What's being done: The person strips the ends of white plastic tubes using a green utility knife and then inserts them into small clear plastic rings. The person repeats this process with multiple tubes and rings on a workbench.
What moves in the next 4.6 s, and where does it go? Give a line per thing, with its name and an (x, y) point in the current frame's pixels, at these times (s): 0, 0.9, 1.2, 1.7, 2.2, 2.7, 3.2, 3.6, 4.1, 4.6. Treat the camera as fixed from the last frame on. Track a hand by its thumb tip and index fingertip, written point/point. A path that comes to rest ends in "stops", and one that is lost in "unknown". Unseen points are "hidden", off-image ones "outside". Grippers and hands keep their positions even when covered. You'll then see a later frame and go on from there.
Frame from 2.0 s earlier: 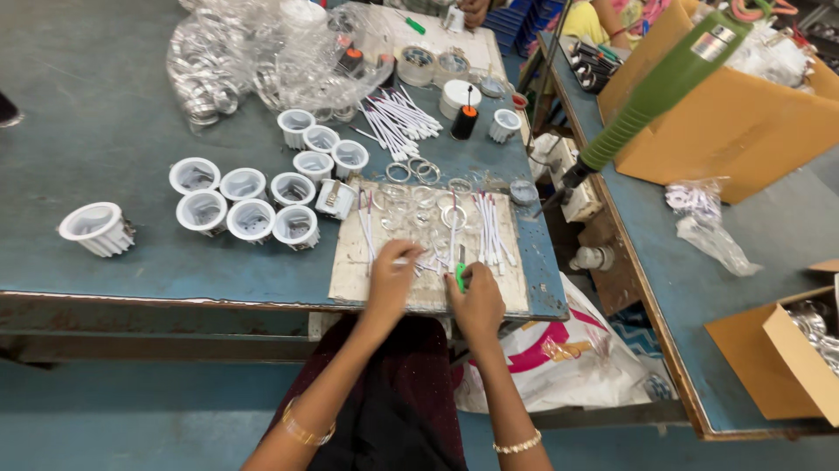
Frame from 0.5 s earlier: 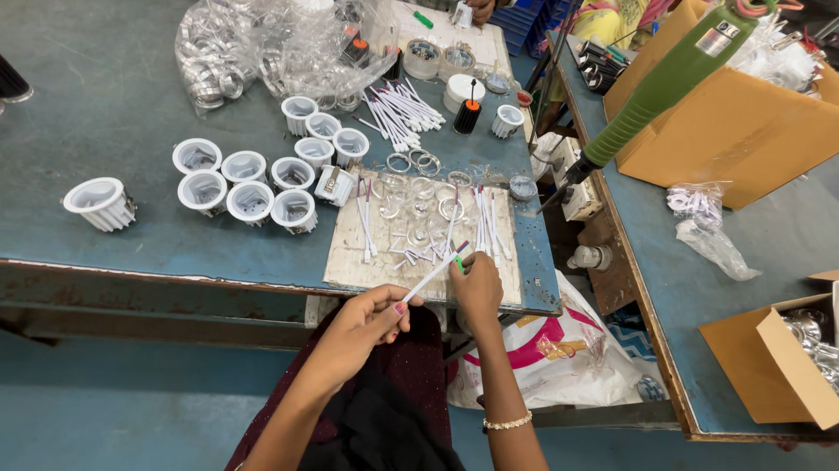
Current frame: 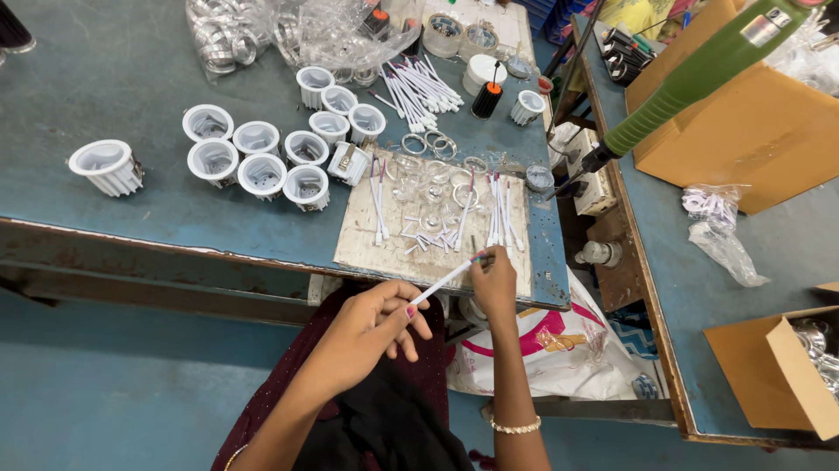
green utility knife: (476, 258) (479, 376) (477, 377) (478, 379) (481, 383) (488, 390) (477, 373) (482, 364) (492, 358) (485, 363)
white tube-sheathed wire: (443, 281) (456, 341) (458, 345) (460, 351) (461, 357) (465, 362) (455, 344) (454, 333) (459, 337) (459, 330)
left hand: (408, 310)/(423, 311) (448, 347)/(468, 330) (450, 350)/(469, 338) (451, 352)/(471, 349) (450, 364)/(468, 345) (446, 371)/(465, 351) (448, 359)/(460, 338) (449, 343)/(448, 333) (443, 351)/(447, 341) (452, 344)/(455, 325)
right hand: (475, 259)/(483, 254) (485, 356)/(479, 356) (482, 355)/(477, 355) (479, 359)/(475, 361) (480, 363)/(476, 371) (483, 365)/(483, 380) (476, 352)/(473, 358) (486, 344)/(475, 345) (496, 336)/(481, 336) (485, 342)/(473, 343)

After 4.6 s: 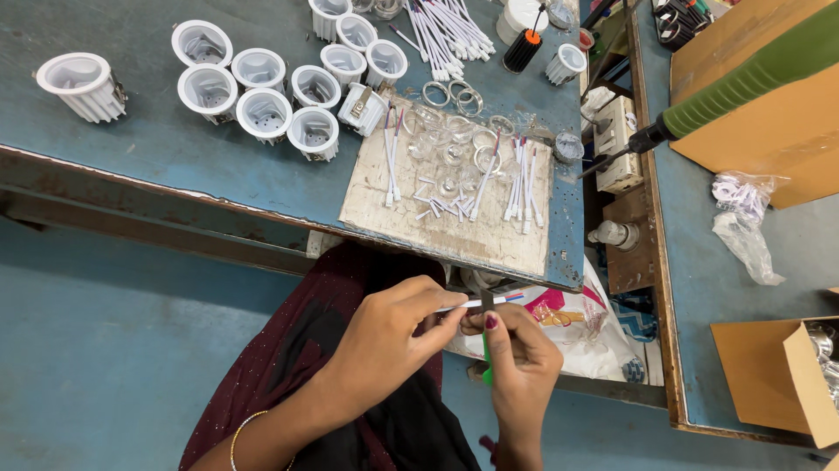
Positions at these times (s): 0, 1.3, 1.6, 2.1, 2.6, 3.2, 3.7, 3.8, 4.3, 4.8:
left hand: (458, 320)/(463, 301) (464, 333)/(466, 312) (465, 331)/(467, 311) (464, 332)/(466, 312) (464, 331)/(464, 311) (464, 327)/(460, 317) (463, 326)/(458, 317) stops

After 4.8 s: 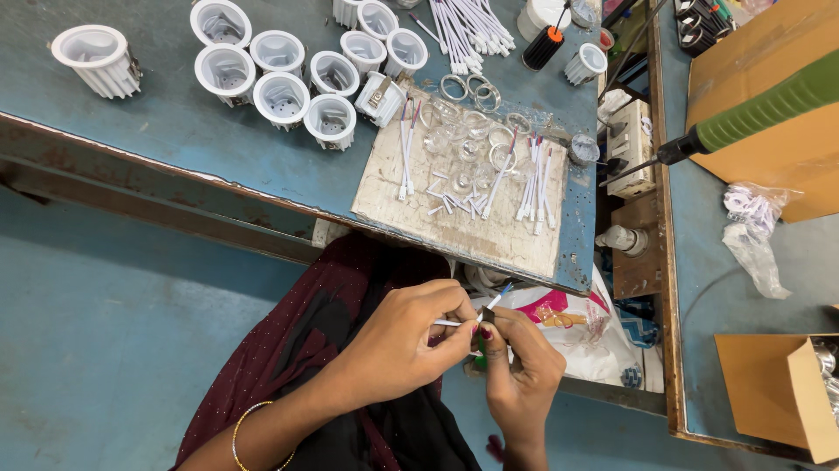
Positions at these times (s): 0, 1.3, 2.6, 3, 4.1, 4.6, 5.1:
green utility knife: (481, 341) (495, 223) stops
white tube-sheathed wire: (476, 319) (478, 289) (477, 297) (477, 299) (463, 307) hidden hidden
left hand: (474, 330)/(468, 322) (454, 296)/(478, 287) (465, 306)/(472, 295) (461, 309)/(473, 301) (449, 309)/(446, 292) (411, 420)/(398, 424) (405, 450)/(386, 441)
right hand: (485, 325)/(488, 323) (465, 293)/(487, 258) (502, 301)/(521, 285) (480, 299)/(495, 277) (467, 313)/(468, 303) (429, 432)/(434, 425) outside/(454, 454)

